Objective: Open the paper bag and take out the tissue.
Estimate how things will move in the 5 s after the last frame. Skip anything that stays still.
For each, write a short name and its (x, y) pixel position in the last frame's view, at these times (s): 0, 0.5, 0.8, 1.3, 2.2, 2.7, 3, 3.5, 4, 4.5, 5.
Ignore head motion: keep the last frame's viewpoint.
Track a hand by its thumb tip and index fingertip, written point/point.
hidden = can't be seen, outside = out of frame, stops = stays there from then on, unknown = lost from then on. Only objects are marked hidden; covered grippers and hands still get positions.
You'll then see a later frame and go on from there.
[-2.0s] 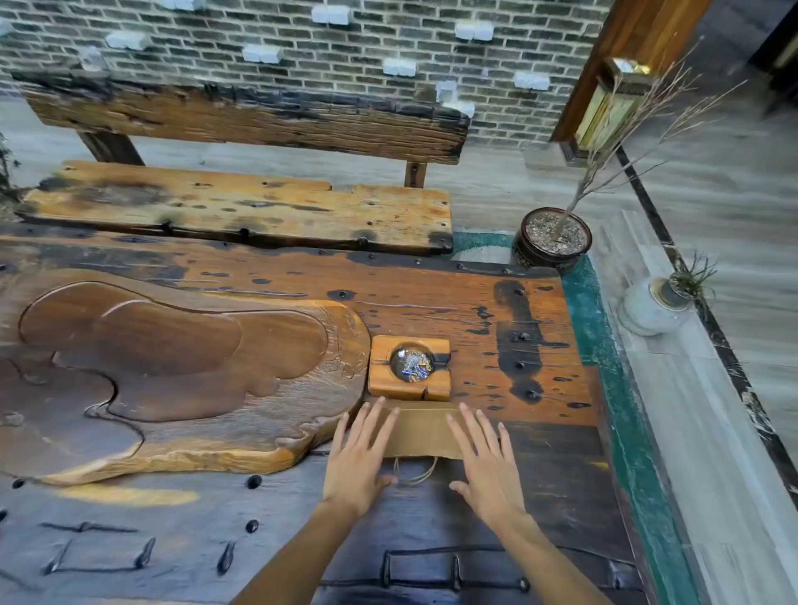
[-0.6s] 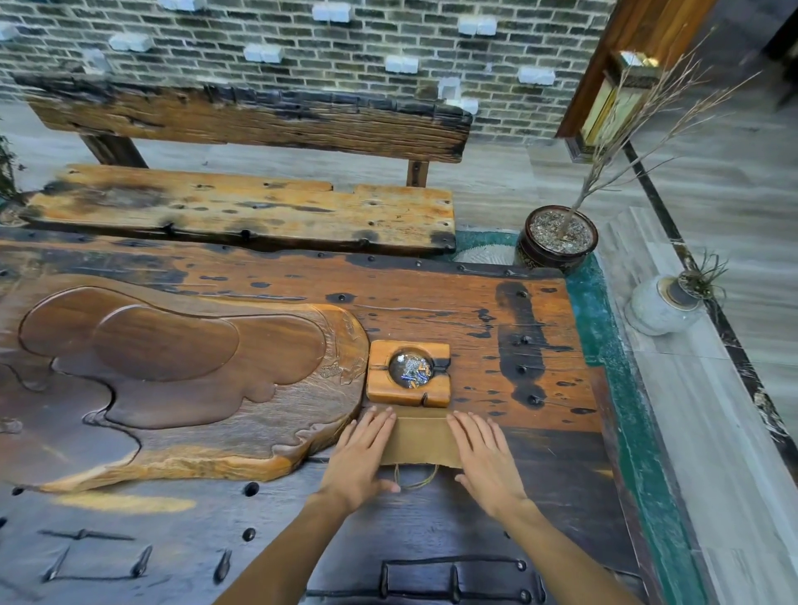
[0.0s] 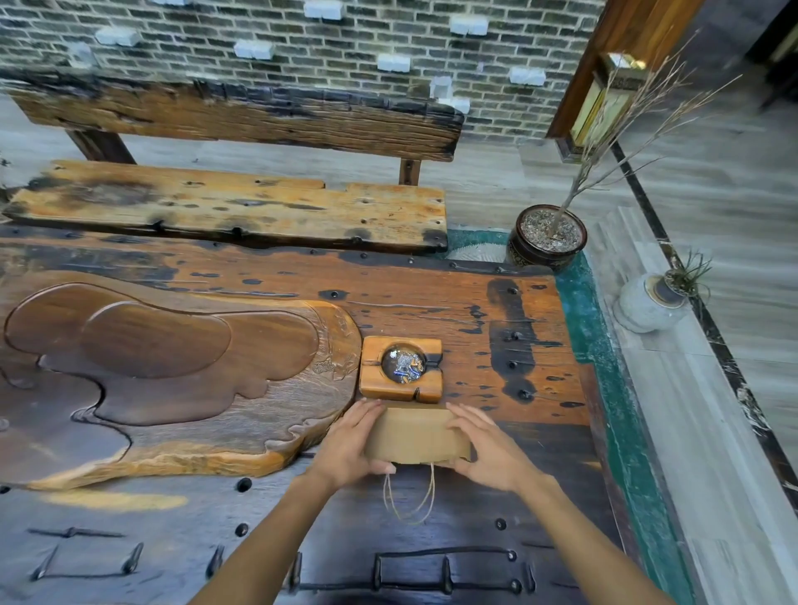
brown paper bag: (418, 437) (414, 455) (412, 485) (411, 505) (416, 513) (425, 505) (430, 509) (434, 494) (448, 493) (456, 489) (448, 477)
white tissue: hidden hidden hidden hidden (414, 503) (414, 503) (414, 503) (414, 503) (426, 494) (433, 498) (427, 489)
left hand: (397, 471)/(382, 402) (369, 431)/(376, 414) (386, 485)/(366, 433) (373, 484)/(332, 434) (342, 475)/(342, 435) (354, 469)/(352, 437) (356, 468)/(353, 437) (363, 466)/(359, 432) (383, 477)/(377, 426) (384, 463)/(378, 409) (390, 466)/(393, 418)
right hand: (450, 460)/(444, 424) (457, 442)/(449, 442) (462, 458)/(454, 459) (455, 483)/(456, 477) (443, 549)/(415, 545) (427, 486)/(419, 462) (421, 509)/(422, 449) (431, 529)/(419, 442) (430, 521)/(433, 437) (446, 526)/(433, 437) unknown

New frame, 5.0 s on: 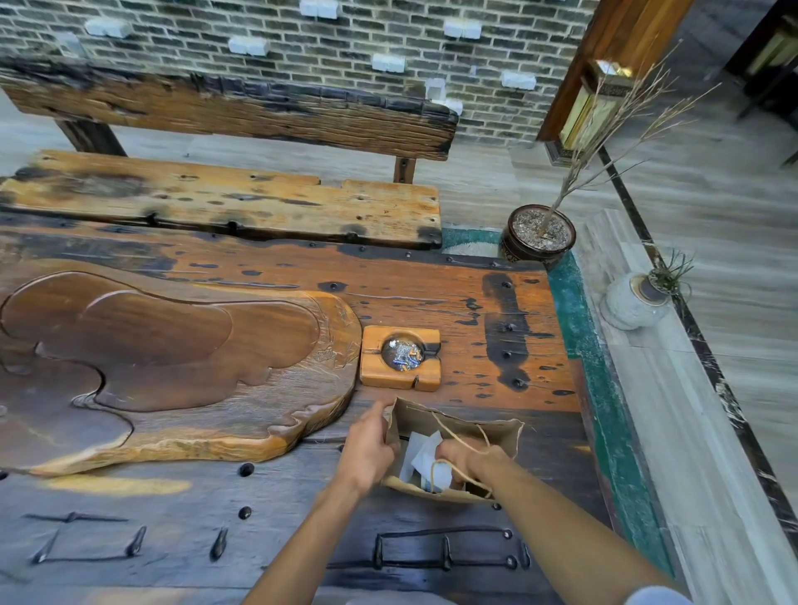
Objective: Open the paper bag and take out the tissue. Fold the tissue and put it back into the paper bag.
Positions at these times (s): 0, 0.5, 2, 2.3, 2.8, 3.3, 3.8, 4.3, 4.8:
brown paper bag: (451, 454) (453, 460) (451, 482) stops
white tissue: (436, 460) (431, 450) (476, 516) (512, 563) (456, 556) (485, 587) (484, 576) (490, 548) (498, 523)
left hand: (396, 445)/(398, 399) (394, 444)/(393, 399) (470, 465)/(480, 422) (470, 425)/(482, 434) (425, 416)/(445, 414) (439, 436)/(456, 419) (430, 419)/(441, 420) (410, 413)/(429, 405) (404, 399)/(435, 414)

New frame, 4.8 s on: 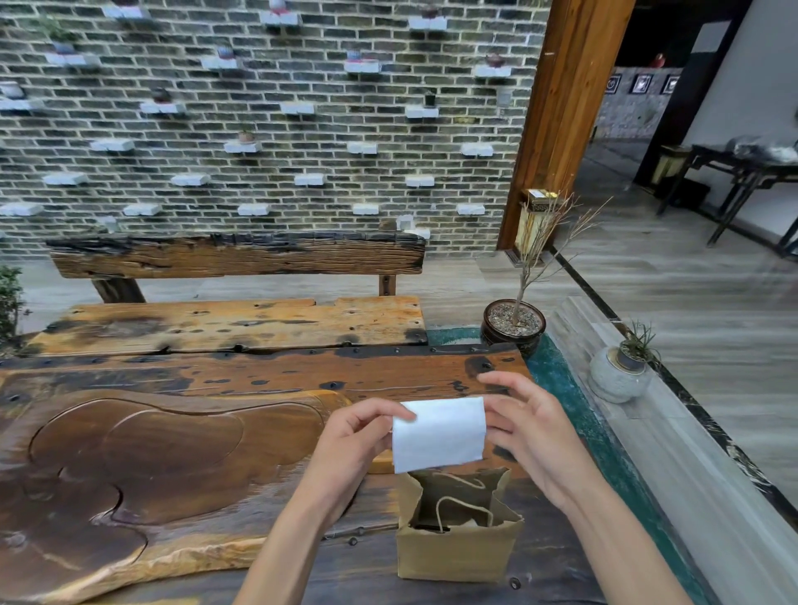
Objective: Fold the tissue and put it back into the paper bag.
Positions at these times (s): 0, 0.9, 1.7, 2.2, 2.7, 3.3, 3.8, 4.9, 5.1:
brown paper bag: (456, 531) (456, 531) (456, 531) (456, 531) (456, 531) (456, 531) (463, 520) (441, 508) (445, 509)
white tissue: (439, 434) (436, 402) (429, 419) (429, 389) (431, 408) (523, 460) (515, 499) (443, 501) (436, 512)
left hand: (391, 419)/(413, 423) (417, 367)/(423, 381) (444, 373)/(433, 387) (413, 360)/(426, 363) (416, 372)/(426, 380) (411, 451)/(413, 470) (441, 497)/(435, 481) (399, 511)/(408, 481) (399, 510)/(412, 473)
right hand: (487, 397)/(473, 383) (458, 358)/(458, 394) (432, 379)/(429, 383) (449, 360)/(438, 376) (440, 372)/(425, 388) (530, 436)/(516, 444) (511, 472)/(503, 490) (448, 480)/(437, 483) (433, 488)/(435, 488)

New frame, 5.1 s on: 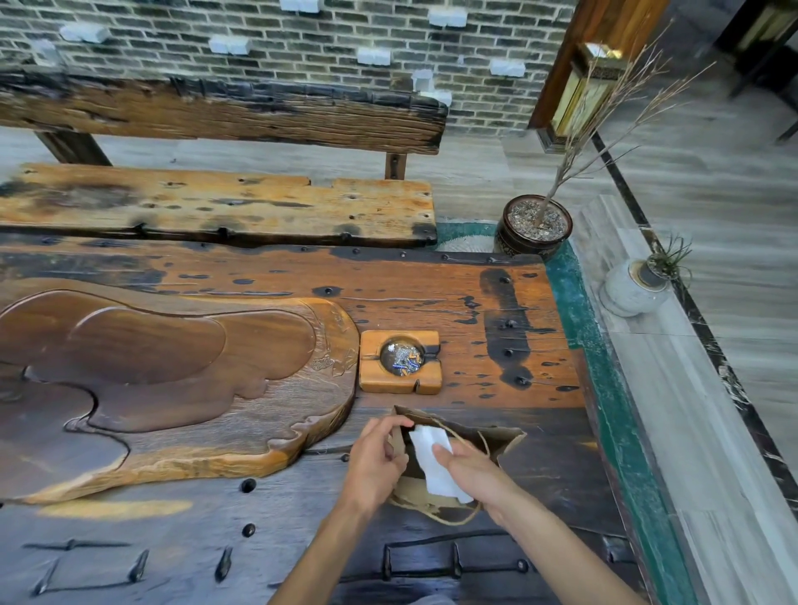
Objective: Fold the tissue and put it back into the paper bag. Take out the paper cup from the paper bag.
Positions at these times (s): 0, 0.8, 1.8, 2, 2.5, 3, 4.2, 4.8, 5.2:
white tissue: (438, 463) (421, 462) (406, 469) (402, 470) (401, 471) (401, 467) (424, 462) stops
white and blue paper cup: (451, 479) (451, 479) (451, 479) (451, 479) (451, 479) (451, 479) (451, 474) (451, 474) (439, 451)
left hand: (397, 461)/(415, 424) (384, 465)/(396, 413) (374, 458)/(388, 404) (374, 456)/(387, 402) (374, 454)/(385, 401) (377, 453)/(390, 401) (380, 447)/(390, 398) (387, 448)/(395, 399) (391, 446)/(396, 399)
right hand: (437, 441)/(438, 433) (415, 442)/(418, 448) (411, 456)/(410, 462) (409, 459)/(414, 460) (403, 454)/(404, 462) (405, 441)/(404, 469) (431, 448)/(452, 443) (450, 470)/(472, 454) (449, 462)/(458, 452)

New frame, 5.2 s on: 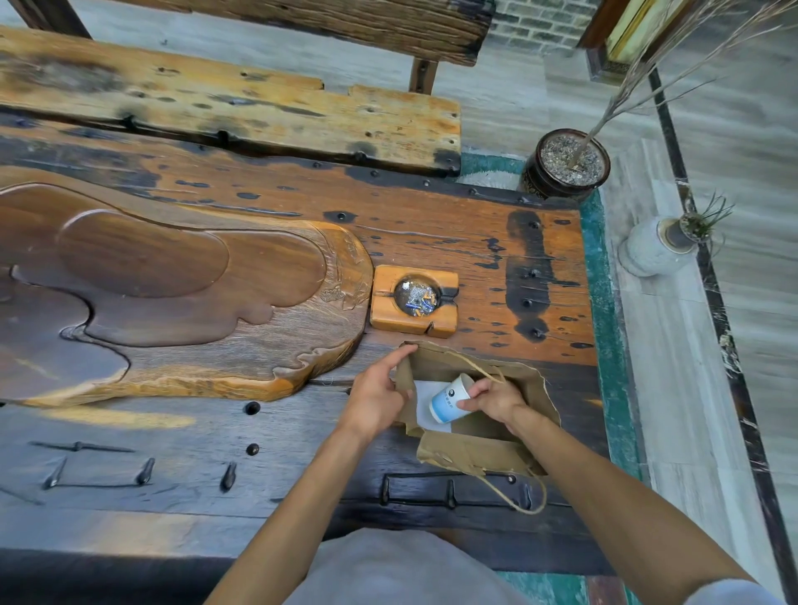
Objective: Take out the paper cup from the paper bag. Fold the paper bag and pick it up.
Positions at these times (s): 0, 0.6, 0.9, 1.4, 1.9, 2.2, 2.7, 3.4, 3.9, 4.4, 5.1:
brown paper bag: (476, 410) (480, 411) (484, 412) (484, 415) (483, 413) (482, 411) (485, 414) (483, 415) (499, 424) (480, 416) (471, 416)
white and blue paper cup: (454, 399) (451, 409) (457, 411) (463, 413) (476, 408) (476, 410) (477, 413) (480, 413) (480, 413) (480, 413) hidden
left hand: (406, 391)/(416, 343) (410, 389)/(420, 344) (410, 392)/(423, 346) (410, 391)/(426, 345) (411, 387)/(426, 343) (411, 385)/(427, 340) (413, 389)/(430, 344) (422, 398)/(443, 349) (419, 343)/(414, 342) (433, 355)/(444, 382) (433, 401)/(443, 392)
right hand: (459, 408)/(470, 400) (458, 423)/(467, 412) (468, 430)/(471, 407) (486, 419)/(484, 405) (491, 410)/(493, 407) (489, 415)/(493, 404) (473, 412)/(491, 402) (499, 419)/(503, 420) (623, 363)/(593, 375) (544, 367)/(525, 397) (512, 422)/(510, 401)

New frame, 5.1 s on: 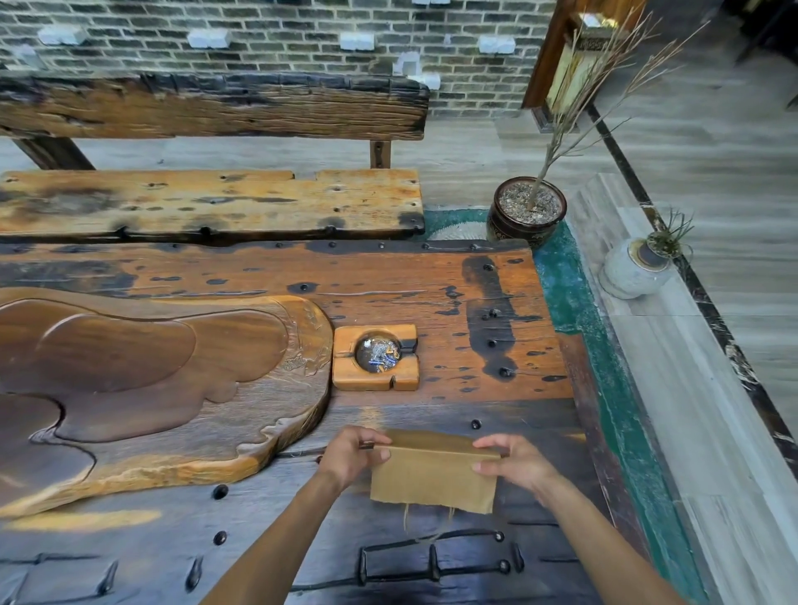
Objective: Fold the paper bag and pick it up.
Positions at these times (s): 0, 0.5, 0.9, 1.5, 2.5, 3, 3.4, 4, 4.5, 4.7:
brown paper bag: (434, 470) (428, 469) (433, 466) (432, 465) (431, 422) (440, 340) (455, 274) (348, 235) outside hidden
left hand: (390, 459)/(396, 448) (415, 457)/(419, 450) (409, 453)/(409, 448) (387, 466)/(390, 458) (383, 410)/(345, 409) (365, 299)/(359, 320) (350, 170)/(315, 156) (165, 138)/(95, 92) outside unknown
right hand: (475, 471)/(473, 449) (430, 464)/(429, 457) (460, 467)/(460, 456) (477, 480)/(472, 459) (481, 412)/(486, 414) (512, 307)/(514, 300) (572, 206)/(568, 200) (508, 126)/(493, 114) outside outside

